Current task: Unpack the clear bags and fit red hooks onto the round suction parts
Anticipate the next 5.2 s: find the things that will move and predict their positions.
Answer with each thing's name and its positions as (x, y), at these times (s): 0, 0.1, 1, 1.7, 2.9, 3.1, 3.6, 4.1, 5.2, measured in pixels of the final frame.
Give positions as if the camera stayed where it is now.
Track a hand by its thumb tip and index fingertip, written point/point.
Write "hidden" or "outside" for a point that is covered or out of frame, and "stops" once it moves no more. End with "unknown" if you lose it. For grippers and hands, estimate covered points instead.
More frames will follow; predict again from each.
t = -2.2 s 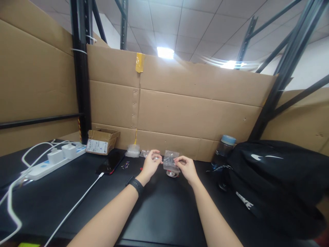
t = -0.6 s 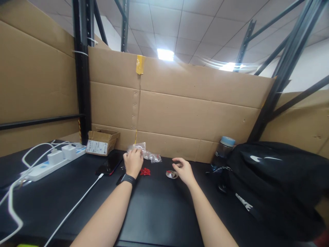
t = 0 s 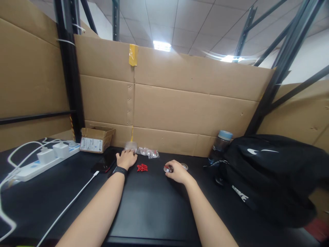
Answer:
clear plastic bag: (153, 154) (153, 154) (153, 154) (153, 154) (153, 154) (153, 154) (153, 154) (153, 154) (161, 163)
round clear suction cup: (169, 168) (169, 168) (166, 162) (171, 158) (169, 169) (169, 170) (170, 172) (183, 166) hidden
small red hook: hidden hidden hidden hidden (169, 171) (167, 173) (161, 167) (146, 166) hidden
left hand: (135, 154)/(136, 153) (135, 154)/(135, 151) (144, 155)/(146, 155) (150, 158)/(152, 158) (161, 169)/(165, 169) (164, 170)/(167, 171) (157, 167)/(158, 167) (141, 166)/(142, 167) (160, 176)/(164, 175)
right hand: (167, 175)/(165, 167) (168, 174)/(165, 166) (164, 164)/(166, 160) (169, 161)/(172, 156) (171, 171)/(169, 170) (168, 170)/(167, 169) (171, 168)/(169, 168) (186, 162)/(184, 164) (171, 168)/(168, 161)

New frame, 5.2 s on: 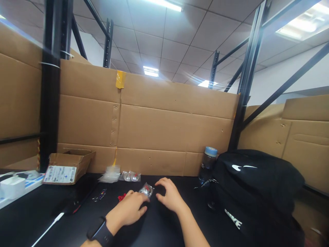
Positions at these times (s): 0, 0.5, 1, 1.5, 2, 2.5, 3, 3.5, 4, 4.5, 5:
clear plastic bag: (147, 190) (150, 201) (148, 197) (151, 204) (151, 198) (152, 195) (152, 191) (150, 181) (150, 182) (152, 188) (149, 187)
left hand: (145, 209)/(150, 205) (144, 207)/(149, 201) (143, 204)/(148, 199) (144, 206)/(149, 189) (144, 206)/(148, 179) (147, 204)/(149, 179) (148, 191)/(150, 191) (145, 184)/(147, 184) (145, 182)/(146, 187) (144, 187)/(145, 184) (148, 194)/(153, 192)
right hand: (158, 196)/(155, 187) (154, 208)/(149, 198) (153, 205)/(151, 198) (155, 190)/(152, 195) (155, 186)/(153, 188) (157, 183)/(155, 184) (158, 179)/(155, 180) (154, 187)/(154, 180) (157, 183)/(158, 178) (154, 189)/(154, 182) (151, 192)/(153, 175)

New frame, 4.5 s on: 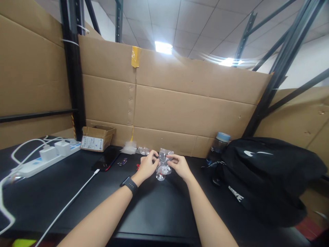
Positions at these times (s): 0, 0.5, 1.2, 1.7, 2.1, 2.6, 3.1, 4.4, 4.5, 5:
clear plastic bag: (165, 161) (163, 159) (131, 145) stops
round clear suction cup: (162, 172) (162, 172) (162, 172) (163, 171) (163, 171) (162, 170) (163, 162) (181, 166) stops
small red hook: hidden hidden hidden (161, 172) (160, 172) (159, 171) (165, 160) (141, 166) hidden hidden
left hand: (158, 160)/(159, 157) (162, 165)/(166, 164) (127, 147)/(131, 145) (129, 150)/(132, 142) (149, 156)/(153, 153) (150, 157)/(154, 154) (163, 161)/(164, 161) (140, 162)/(141, 164) (140, 161)/(141, 163) (151, 163)/(153, 163)
right hand: (167, 162)/(166, 157) (164, 163)/(166, 152) (167, 167)/(164, 163) (162, 178)/(160, 168) (159, 178)/(159, 171) (158, 174)/(159, 172) (164, 160)/(165, 160) (180, 170)/(181, 165) stops

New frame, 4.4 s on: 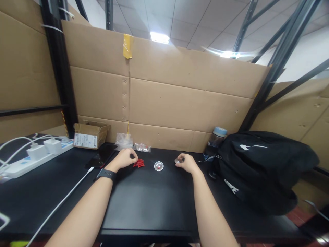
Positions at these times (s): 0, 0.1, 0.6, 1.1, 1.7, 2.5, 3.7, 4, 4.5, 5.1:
round clear suction cup: (159, 166) (159, 166) (159, 166) (161, 166) (160, 165) (159, 166) (159, 161) (161, 163) (176, 161) (178, 162)
small red hook: (159, 166) (159, 166) (159, 166) hidden hidden (160, 165) (157, 160) (158, 161) (148, 160) (138, 158)
left hand: (136, 159)/(137, 161) (136, 157)/(137, 160) (147, 159)/(150, 159) (161, 167)/(161, 169) (158, 165)/(158, 168) (158, 164)/(160, 165) (155, 158)/(158, 155) (154, 161)/(158, 158) (134, 152)/(137, 149) (136, 156)/(139, 156)
right hand: (177, 165)/(178, 161) (178, 166)/(178, 161) (178, 166)/(177, 160) (178, 166)/(177, 158) (177, 168)/(177, 159) (177, 163)/(177, 161) (158, 167)/(158, 159) (160, 170)/(160, 160) (173, 165)/(174, 159) (176, 166)/(177, 160)

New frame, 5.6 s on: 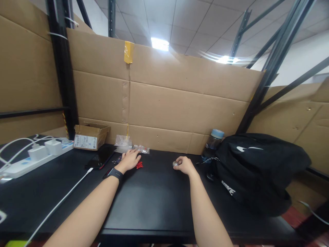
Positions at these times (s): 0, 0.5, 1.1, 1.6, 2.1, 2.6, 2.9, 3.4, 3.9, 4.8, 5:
clear plastic bag: (145, 150) (145, 150) (146, 151) (154, 156) (156, 164) (157, 171) (158, 170) (159, 170) (158, 168) (160, 162) (159, 159)
left hand: (140, 156)/(141, 152) (142, 154)/(142, 153) (146, 155)/(149, 149) (150, 158)/(155, 154) (155, 169)/(159, 162) (155, 179)/(160, 162) (159, 179)/(160, 161) (156, 177)/(160, 162) (160, 171)/(161, 161) (156, 163)/(157, 157) (156, 162)/(156, 161)
right hand: (175, 169)/(176, 163) (175, 169)/(176, 162) (161, 166)/(160, 155) (155, 164)/(155, 156) (157, 169)/(157, 167) (159, 166)/(158, 167) (161, 163)/(159, 165) (162, 160)/(161, 162) (164, 158)/(162, 160) (162, 165)/(164, 153) (163, 161)/(164, 158)

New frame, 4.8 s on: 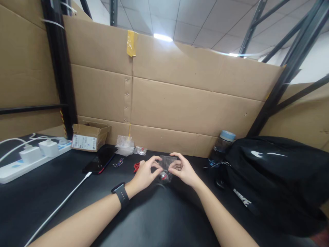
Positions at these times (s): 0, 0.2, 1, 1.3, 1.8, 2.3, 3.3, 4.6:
clear plastic bag: (166, 168) (165, 165) (164, 166) (163, 166) (164, 166) (138, 138) (123, 142) (125, 145)
round clear suction cup: (164, 176) (163, 176) (163, 176) (163, 176) (163, 176) (163, 176) (161, 178) (165, 168)
small red hook: hidden hidden hidden hidden hidden (160, 177) (160, 179) (159, 166)
left hand: (162, 169)/(162, 161) (162, 167)/(162, 166) (160, 163)/(165, 164) (159, 166)/(161, 150) (163, 176)/(168, 167) (135, 146)/(141, 143) (136, 150)/(138, 147) (155, 166)/(154, 165)
right hand: (169, 170)/(170, 156) (170, 166)/(170, 163) (170, 164)/(170, 164) (168, 168)/(167, 157) (168, 167)/(169, 153) (169, 166)/(167, 159) (161, 187)/(155, 175) (165, 173)/(166, 160)

